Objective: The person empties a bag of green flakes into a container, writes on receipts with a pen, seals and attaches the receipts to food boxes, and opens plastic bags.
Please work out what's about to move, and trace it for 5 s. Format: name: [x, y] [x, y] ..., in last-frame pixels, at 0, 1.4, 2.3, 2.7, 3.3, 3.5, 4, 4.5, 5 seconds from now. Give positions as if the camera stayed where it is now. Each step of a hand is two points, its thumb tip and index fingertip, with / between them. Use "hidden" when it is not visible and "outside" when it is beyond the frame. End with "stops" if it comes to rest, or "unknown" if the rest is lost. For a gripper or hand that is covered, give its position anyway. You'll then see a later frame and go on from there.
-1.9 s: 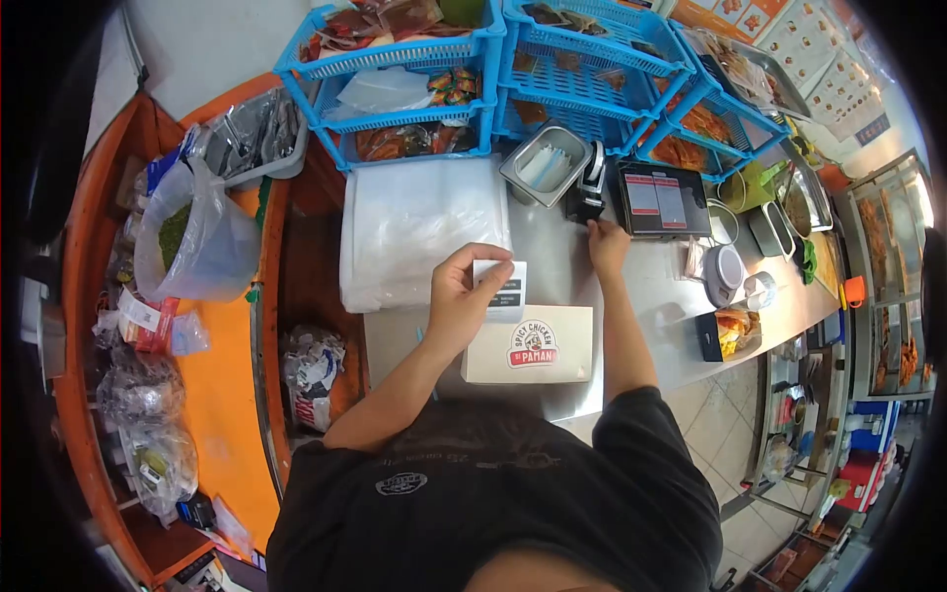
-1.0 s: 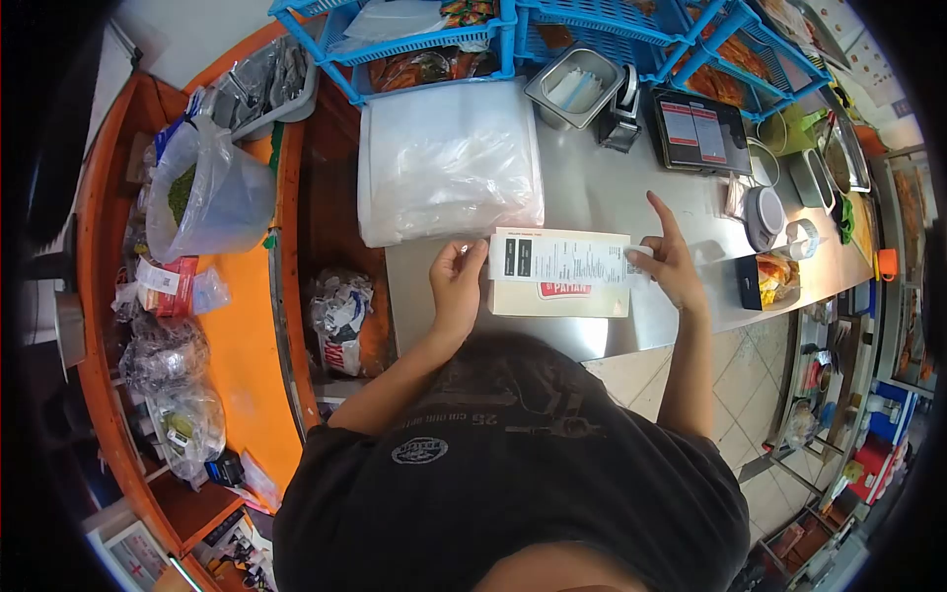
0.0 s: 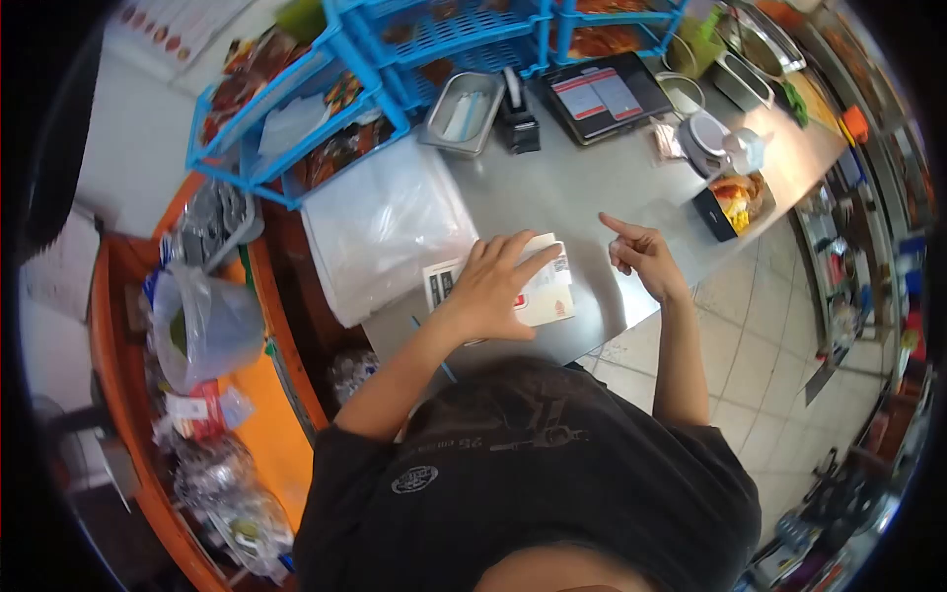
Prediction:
white printed receipt: [530, 271] [543, 285] [520, 291] [512, 293] stops
cream and red food box: [503, 289] [535, 299] [506, 300] stops
white printed receipt: hidden hidden [747, 120] [608, 245] [614, 255] stops
left hand: [527, 327]/[557, 251] [483, 295]/[476, 275] [504, 278]/[499, 262] [625, 262]/[618, 243] stops
right hand: [611, 248]/[601, 218] [580, 338]/[583, 303] [766, 131]/[770, 124] [629, 263]/[614, 249] [593, 114]/[588, 91] [603, 125]/[596, 107] [607, 129]/[602, 107] [605, 140]/[604, 115] [604, 141]/[606, 114]

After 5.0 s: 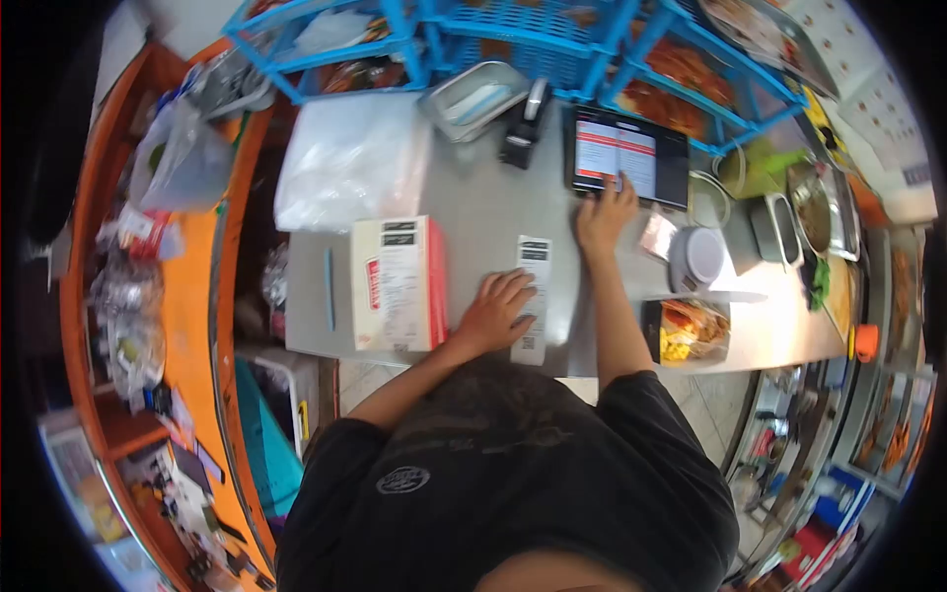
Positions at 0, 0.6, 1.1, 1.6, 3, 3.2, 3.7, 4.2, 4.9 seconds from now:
light blue pen: [329, 289] [329, 289] [329, 289] [329, 289] [329, 289] [329, 289] [282, 310] [517, 358] [574, 351]
left hand: [532, 318]/[534, 291] [532, 318]/[535, 291] [533, 319]/[534, 291] [530, 326]/[532, 291] [535, 331]/[536, 287] [534, 335]/[536, 293] [514, 352]/[530, 313] [524, 338]/[530, 297] [523, 337]/[536, 298]
right hand: [591, 198]/[609, 174] [595, 198]/[612, 177] [593, 234]/[608, 218] [533, 267]/[525, 240] [371, 318]/[366, 298] [313, 330]/[303, 330] [297, 307]/[283, 306] [517, 353]/[509, 339] [479, 285]/[473, 291]

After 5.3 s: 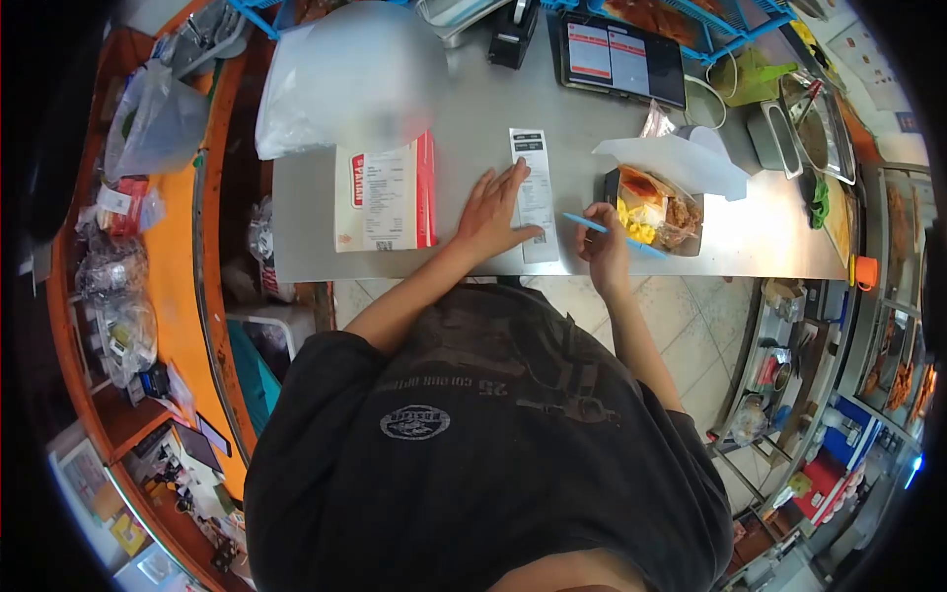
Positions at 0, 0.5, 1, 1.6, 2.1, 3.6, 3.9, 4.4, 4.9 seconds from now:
light blue pen: [610, 234] [579, 205] [564, 215] [594, 249] [640, 280] [574, 221] [574, 226] [574, 225] [558, 233]
right hand: [617, 209]/[585, 207] [544, 191]/[549, 195] [537, 195]/[545, 198] [568, 218]/[586, 192] [620, 245]/[658, 226] [544, 200]/[550, 205] [544, 205]/[550, 210] stops

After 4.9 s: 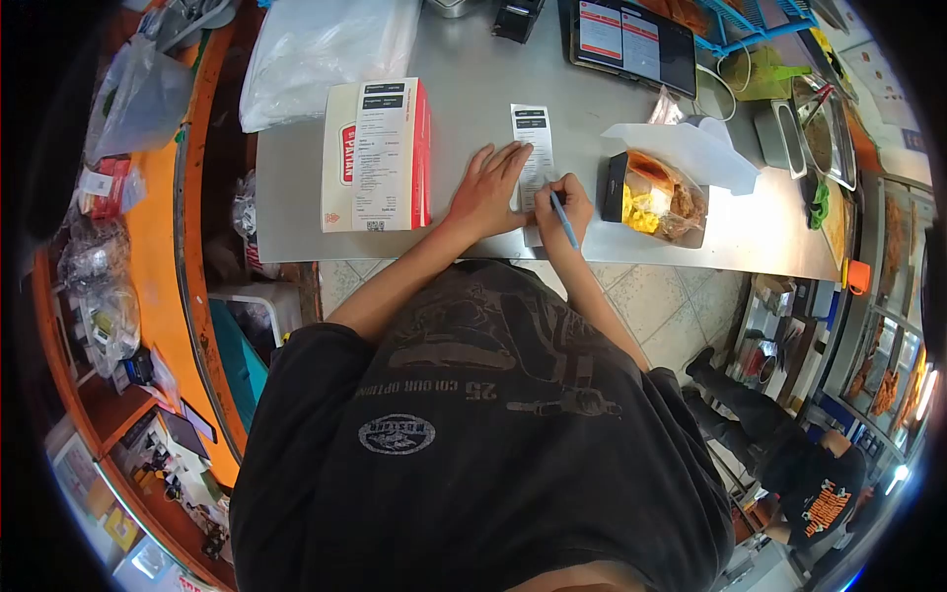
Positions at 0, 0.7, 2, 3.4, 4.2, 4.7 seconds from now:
light blue pen: [562, 218] [570, 218] [571, 160] [546, 162] stops
left hand: [529, 212]/[530, 147] [532, 214]/[529, 147] [543, 218]/[533, 144] [641, 153]/[650, 146] [662, 134]/[661, 131] [641, 156]/[643, 147]
right hand: [544, 188]/[552, 196] [538, 192]/[542, 199] [559, 178]/[568, 183] [731, 215]/[727, 212] [732, 206]/[728, 202] [744, 212]/[748, 208]

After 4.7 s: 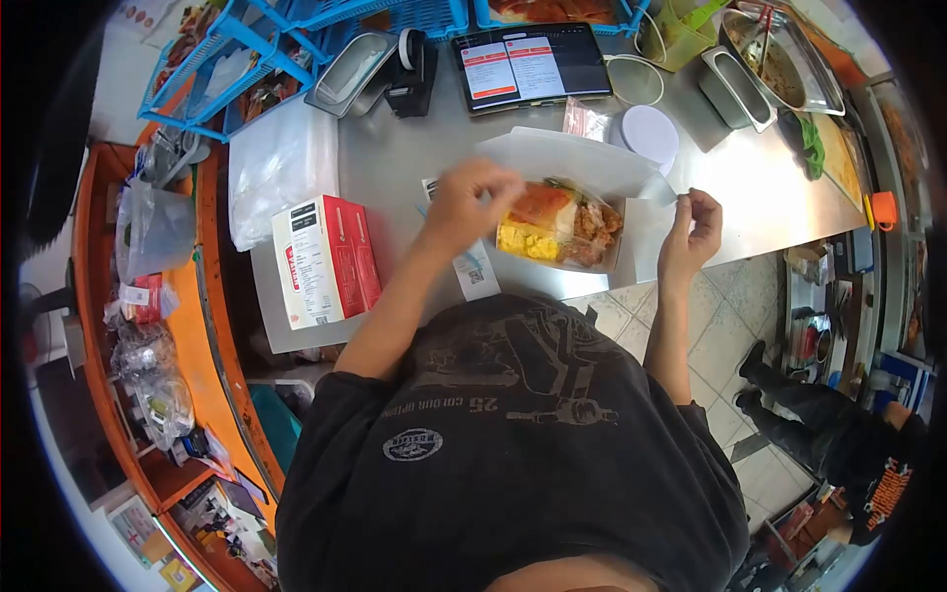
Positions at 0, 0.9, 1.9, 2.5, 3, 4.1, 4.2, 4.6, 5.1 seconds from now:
orange Mang Katsu food box: [561, 223] [552, 225] [559, 225] [561, 220] [567, 219] [531, 219] [525, 213] [530, 213] [522, 217]
left hand: [513, 194]/[515, 184] [520, 141]/[526, 139] [513, 106]/[531, 136] [519, 214]/[484, 210] [529, 216]/[502, 214] [546, 263]/[556, 246] [545, 261]/[555, 241] [533, 263]/[537, 222] [537, 247]/[548, 225]
right hand: [681, 199]/[685, 193] [639, 162]/[633, 155] [675, 173]/[643, 176] [600, 235]/[635, 221] [607, 229]/[616, 226] [509, 167]/[515, 164] [430, 125]/[438, 113] [400, 83]/[402, 96] [429, 120]/[442, 110]

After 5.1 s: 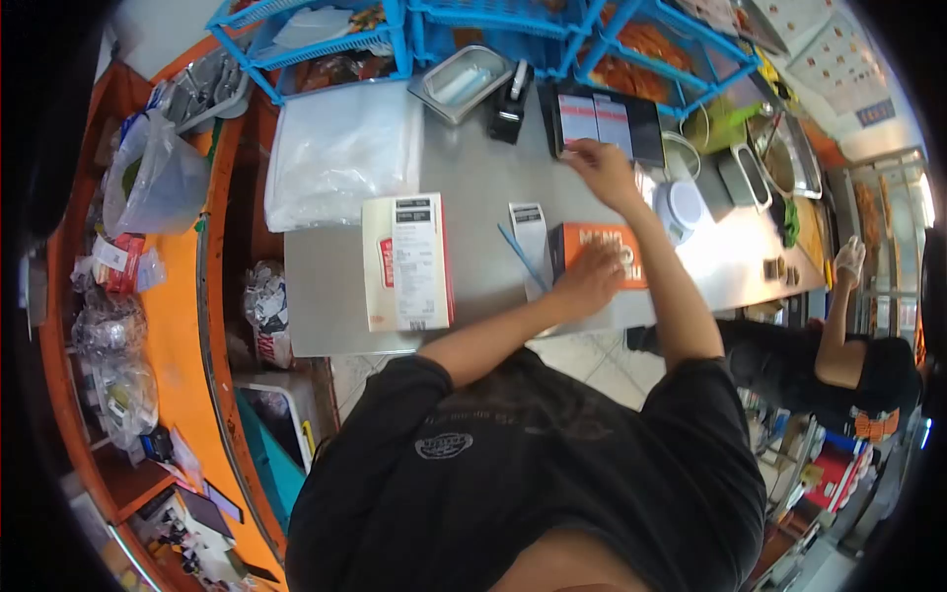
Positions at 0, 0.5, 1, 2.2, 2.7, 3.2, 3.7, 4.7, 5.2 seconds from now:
white printed receipt: [531, 256] [531, 256] [531, 256] [537, 263] [521, 176] [409, 261] [397, 222] [385, 258] [439, 233]
left hand: [615, 283]/[627, 266] [605, 287]/[625, 264] [611, 301]/[613, 292] [551, 233]/[542, 225] [532, 186]/[519, 163] [402, 262]/[403, 228] [384, 226]/[317, 185] [384, 262]/[325, 229] [455, 241]/[406, 198]
right hand: [567, 158]/[570, 152] [625, 318]/[659, 289] [646, 310]/[656, 297] [632, 279]/[638, 281] [583, 190]/[581, 188] [502, 107]/[501, 113] [480, 147]/[479, 146] [499, 126]/[501, 129] [490, 191]/[490, 161]

